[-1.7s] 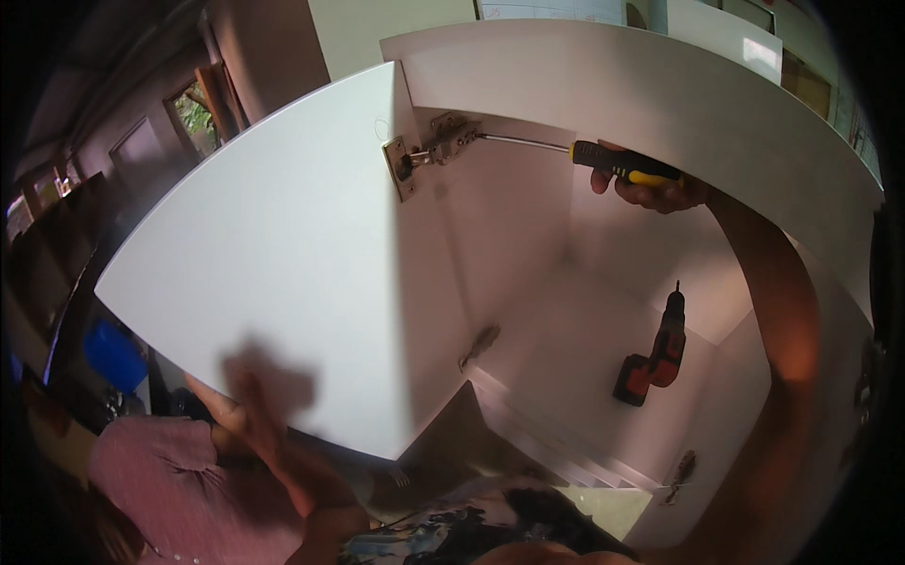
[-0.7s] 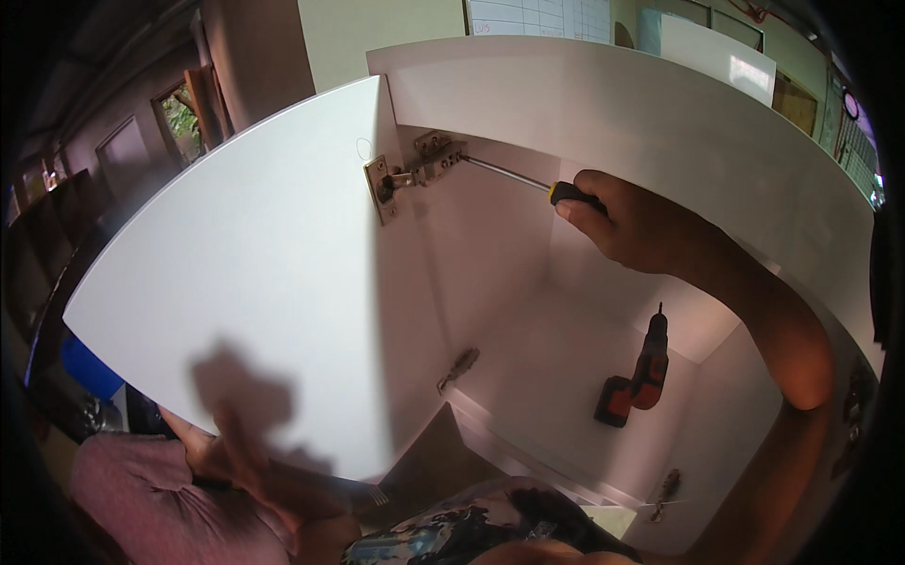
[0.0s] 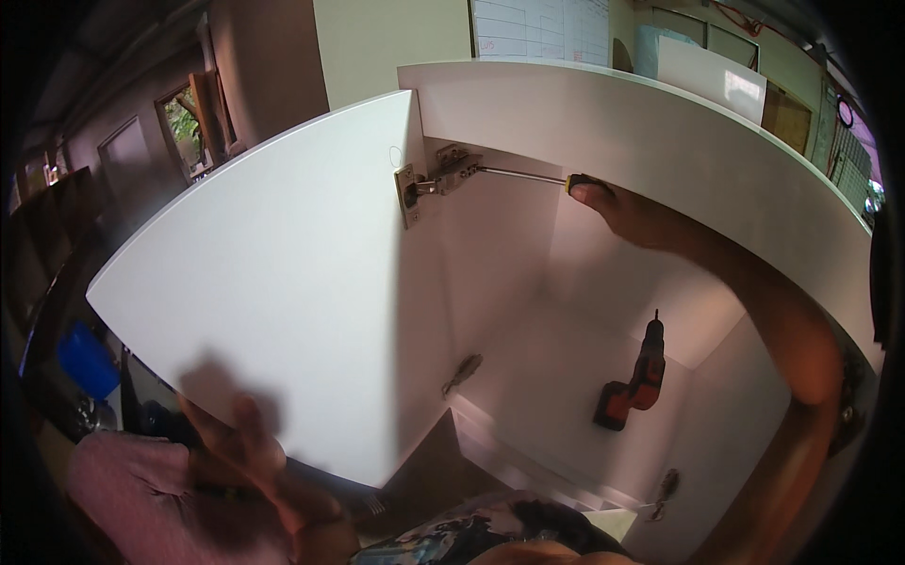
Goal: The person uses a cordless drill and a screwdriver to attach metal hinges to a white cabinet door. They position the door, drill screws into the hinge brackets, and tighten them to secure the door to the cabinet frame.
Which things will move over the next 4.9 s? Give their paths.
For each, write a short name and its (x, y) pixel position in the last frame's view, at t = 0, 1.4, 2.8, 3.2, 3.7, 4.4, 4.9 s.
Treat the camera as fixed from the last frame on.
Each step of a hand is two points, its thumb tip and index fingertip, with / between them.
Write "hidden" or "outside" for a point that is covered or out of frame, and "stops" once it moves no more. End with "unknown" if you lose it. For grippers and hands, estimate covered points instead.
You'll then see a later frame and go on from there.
black and yellow screwdriver: (577, 184) (572, 201) (559, 192) (560, 196) (578, 216) (513, 398) (509, 396)
white cabinet door: (283, 290) (282, 291) (294, 289) (305, 287) (267, 286) (244, 265) (240, 268)
left hand: (232, 398)/(181, 373) (233, 389)/(177, 360) (228, 394)/(170, 362) (230, 386)/(173, 362) (240, 408)/(194, 373) (225, 411)/(216, 403) (224, 418)/(207, 403)
right hand: (568, 191)/(585, 183) (554, 192)/(591, 238) (560, 220)/(599, 214) (569, 211)/(605, 204) (577, 239)/(577, 244) (516, 394)/(509, 405) (514, 392)/(505, 405)

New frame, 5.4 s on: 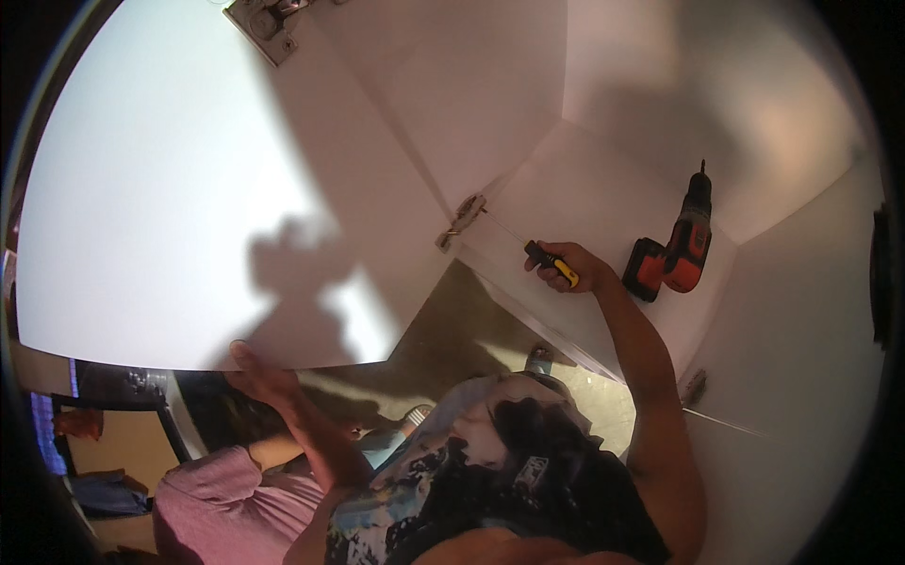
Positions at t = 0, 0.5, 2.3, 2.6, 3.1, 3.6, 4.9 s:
black and yellow screwdriver: (536, 251) (530, 253) (528, 254) (526, 254) (528, 245) (569, 225) (561, 237)
white cabinet door: (212, 198) (214, 206) (211, 221) (211, 223) (210, 194) (230, 157) (221, 167)
left hand: (231, 348)/(220, 331) (230, 350)/(216, 342) (258, 363)/(249, 346) (292, 360)/(290, 341) (283, 337)/(269, 329) (323, 336)/(301, 310) (320, 331)/(302, 301)
right hand: (541, 238)/(533, 266) (532, 242)/(537, 271) (532, 239)/(530, 267) (525, 244)/(530, 264) (524, 253)/(543, 247) (559, 230)/(561, 237) (563, 228)/(553, 240)

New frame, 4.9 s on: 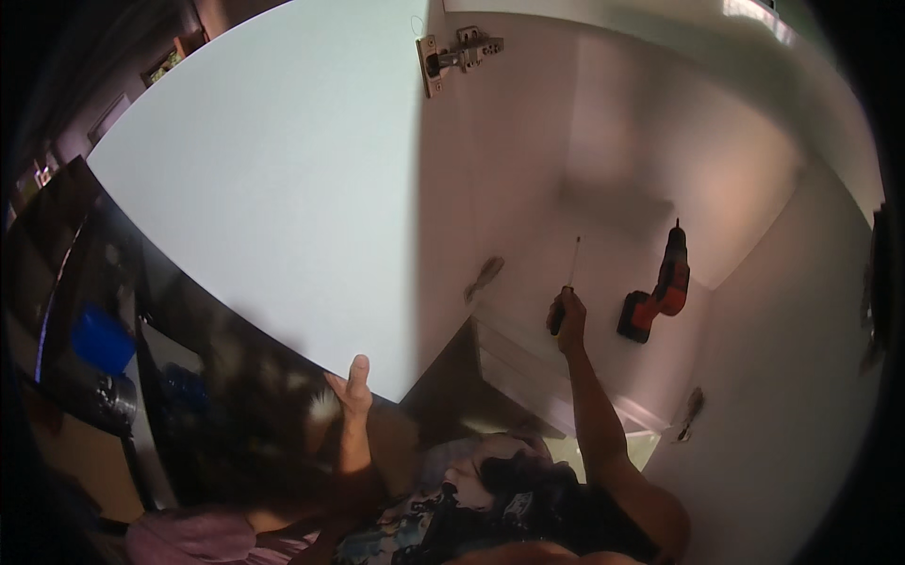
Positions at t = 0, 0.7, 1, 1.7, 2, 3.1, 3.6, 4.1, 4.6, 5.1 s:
black and yellow screwdriver: (567, 292) (591, 107) (589, 106) (573, 125) (562, 249) (579, 242) stops
orange and black cordless drill: (666, 290) (666, 290) (666, 290) (666, 290) (666, 290) (663, 296) (553, 331) (547, 322) stops
white cabinet door: (290, 184) (286, 190) (288, 193) (278, 192) (270, 208) (289, 222) (279, 209) (272, 216) (271, 221) (276, 236)
left hand: (358, 358)/(338, 330) (266, 315)/(233, 297) (263, 316)/(231, 302) (258, 315)/(228, 305) (257, 314)/(220, 295) (264, 316)/(228, 305) (262, 311)/(225, 295) (255, 319)/(227, 310) (249, 330)/(228, 320) (245, 340)/(233, 333)
right hand: (569, 285)/(559, 297) (593, 123)/(602, 104) (592, 122)/(601, 106) (579, 148)/(584, 144) (558, 257)/(569, 252) (647, 294)/(651, 286) (545, 325)/(546, 322) (537, 319)/(537, 315) stops

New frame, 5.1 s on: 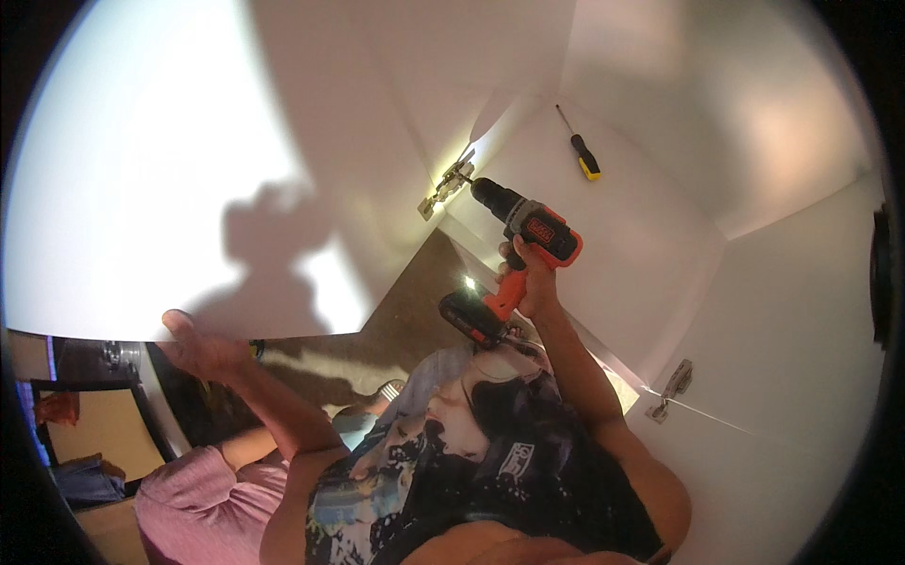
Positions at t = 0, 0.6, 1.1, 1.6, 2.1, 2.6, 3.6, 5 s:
orange and black cordless drill: (525, 247) (466, 308) (475, 299) (536, 287) (588, 296) (501, 269) (483, 273) (478, 282)
white cabinet door: (198, 177) (312, 223) stops
left hand: (164, 319)/(160, 307) (487, 191)/(483, 188) (459, 187)/(461, 188) (457, 179)/(452, 174) (513, 176)/(506, 168) (465, 203)/(472, 197) (459, 200)/(468, 189) (446, 198)/(456, 190)
right hand: (517, 240)/(515, 237) (528, 242)/(523, 234) (526, 238)/(522, 234) (533, 247)/(526, 240) (568, 279)/(563, 268) (508, 262)/(504, 256) (503, 258)/(493, 258) (498, 259)/(493, 256)

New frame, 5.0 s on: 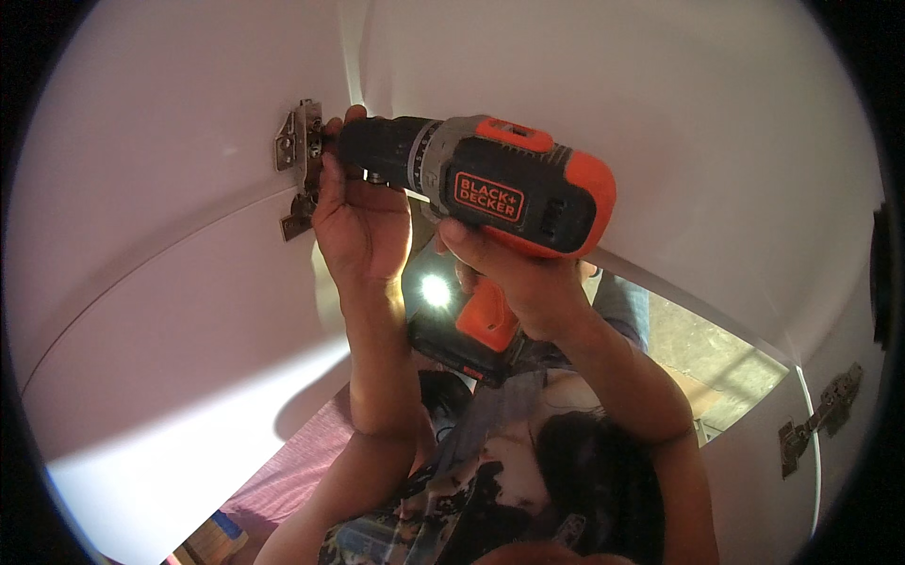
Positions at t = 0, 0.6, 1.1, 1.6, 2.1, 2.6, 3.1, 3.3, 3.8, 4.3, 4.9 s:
black and yellow screwdriver: outside outside outside outside outside outside outside outside outside (378, 274) (384, 362)
orange and black cordless drill: (495, 212) (499, 221) (497, 221) (490, 224) (491, 229) (663, 305) hidden hidden hidden hidden hidden
metal cabinet hinge: (305, 158) (305, 158) (305, 158) (305, 158) (305, 158) (305, 158) (305, 158) (305, 158) (305, 158) (305, 158) (333, 172)
left hand: (322, 156)/(336, 122) (331, 145)/(340, 120) (332, 137)/(343, 108) (336, 134)/(337, 105) (337, 130)/(335, 112) (441, 36)/(451, 38) (461, 116)/(473, 107) (494, 36)/(477, 17) outside (468, 223)/(457, 176) (465, 303)/(459, 253)
right hand: (447, 234)/(445, 219) (456, 237)/(457, 219) (467, 233)/(473, 208) (469, 224)/(474, 199) (483, 220)/(480, 187) (674, 287)/(654, 214) unknown

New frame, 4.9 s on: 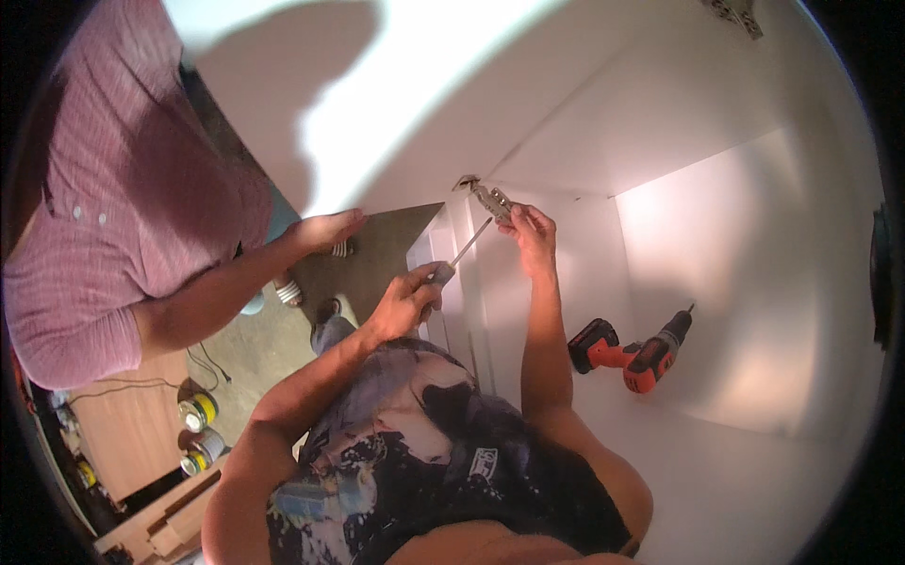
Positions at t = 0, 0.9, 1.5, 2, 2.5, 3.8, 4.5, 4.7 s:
black and yellow screwdriver: (445, 271) (430, 277) (412, 260) (413, 251) (418, 255) (436, 193) (610, 234) (547, 243)
metal cabinet hinge: (489, 199) (482, 206) (480, 206) (483, 205) (484, 205) (495, 182) stops
left hand: (435, 289)/(447, 271) (424, 287)/(442, 271) (411, 258)/(426, 263) (410, 263)/(421, 239) (418, 263)/(428, 242) (429, 213)/(431, 184) (605, 235)/(607, 219) (549, 256)/(544, 235)
right hand: (517, 207)/(508, 210) (486, 181)/(473, 198) (485, 179)/(475, 201) (486, 180)/(475, 194) (484, 180)/(473, 192) (517, 180)/(535, 191) (669, 244)/(664, 246) (613, 340)/(624, 363)

